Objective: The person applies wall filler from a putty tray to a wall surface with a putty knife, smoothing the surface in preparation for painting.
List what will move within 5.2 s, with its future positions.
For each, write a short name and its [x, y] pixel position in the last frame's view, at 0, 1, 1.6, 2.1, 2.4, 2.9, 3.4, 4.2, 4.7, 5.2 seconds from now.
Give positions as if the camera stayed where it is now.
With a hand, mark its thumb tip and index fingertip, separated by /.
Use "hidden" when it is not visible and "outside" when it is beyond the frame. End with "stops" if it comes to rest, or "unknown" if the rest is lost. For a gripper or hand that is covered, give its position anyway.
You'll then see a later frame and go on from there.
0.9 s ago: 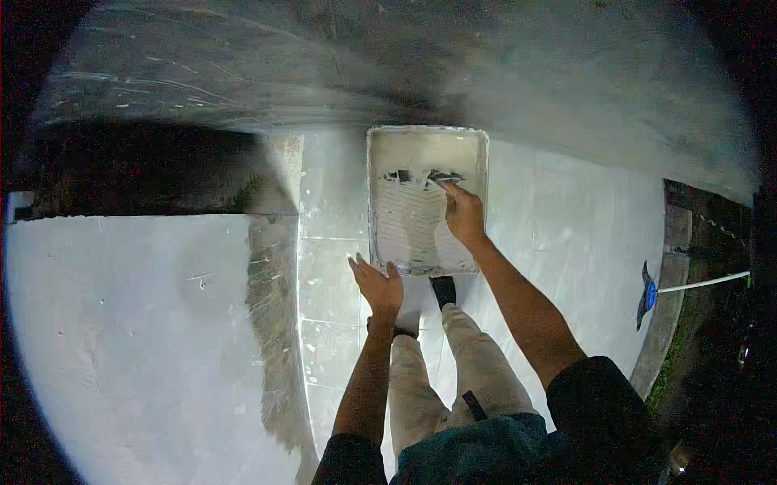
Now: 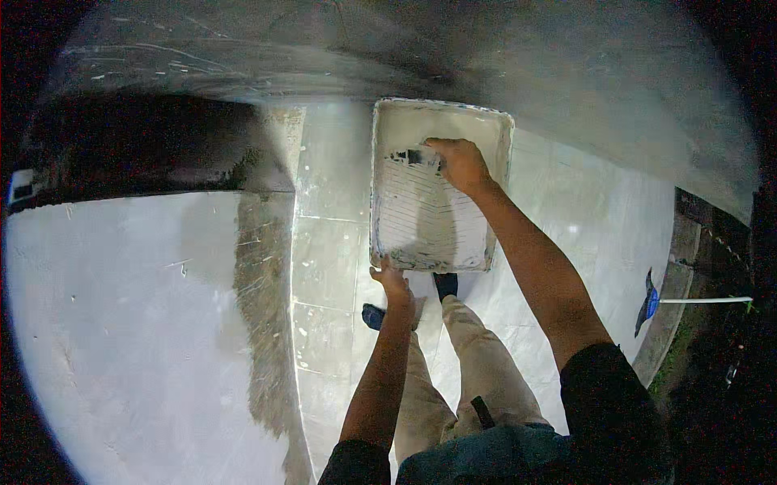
small red and white putty scraper: [429, 156] [404, 201] [272, 225] [252, 222] [197, 249] hidden [83, 372] hidden hidden hidden
left hand: [385, 256]/[371, 265] [361, 256]/[351, 266] [244, 316]/[196, 308] [236, 362]/[186, 347] [196, 417]/[143, 408] [84, 415]/[61, 402] [83, 414]/[69, 418] [75, 384]/[58, 389] [84, 397]/[66, 400] [80, 396]/[68, 403]
right hand: [440, 160]/[423, 141] [416, 198]/[406, 188] [290, 218]/[273, 200] [276, 218]/[247, 202] [214, 249]/[181, 219] unknown

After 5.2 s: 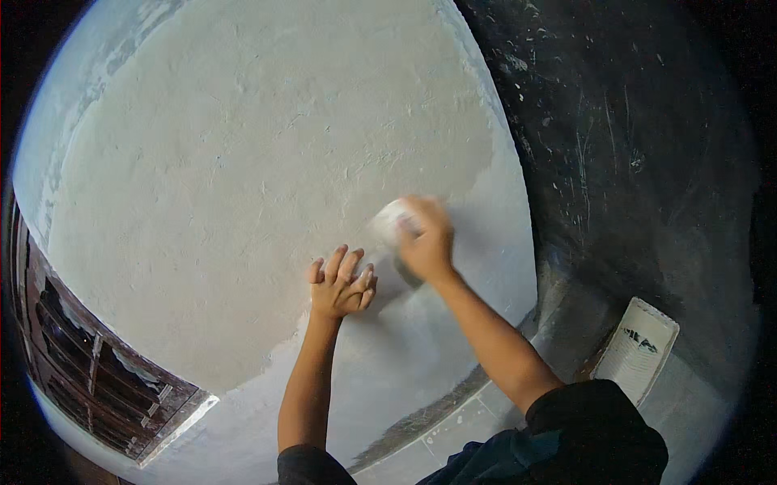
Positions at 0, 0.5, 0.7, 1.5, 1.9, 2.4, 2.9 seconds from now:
small red and white putty scraper: [395, 222] [407, 227] [417, 219] [380, 238] [434, 214] [384, 238] [438, 213]
right hand: [402, 224]/[403, 204] [422, 222]/[427, 200] [420, 226]/[424, 204] [416, 218]/[422, 196] [438, 214]/[445, 194] [439, 210]/[447, 190] [430, 216]/[440, 195]

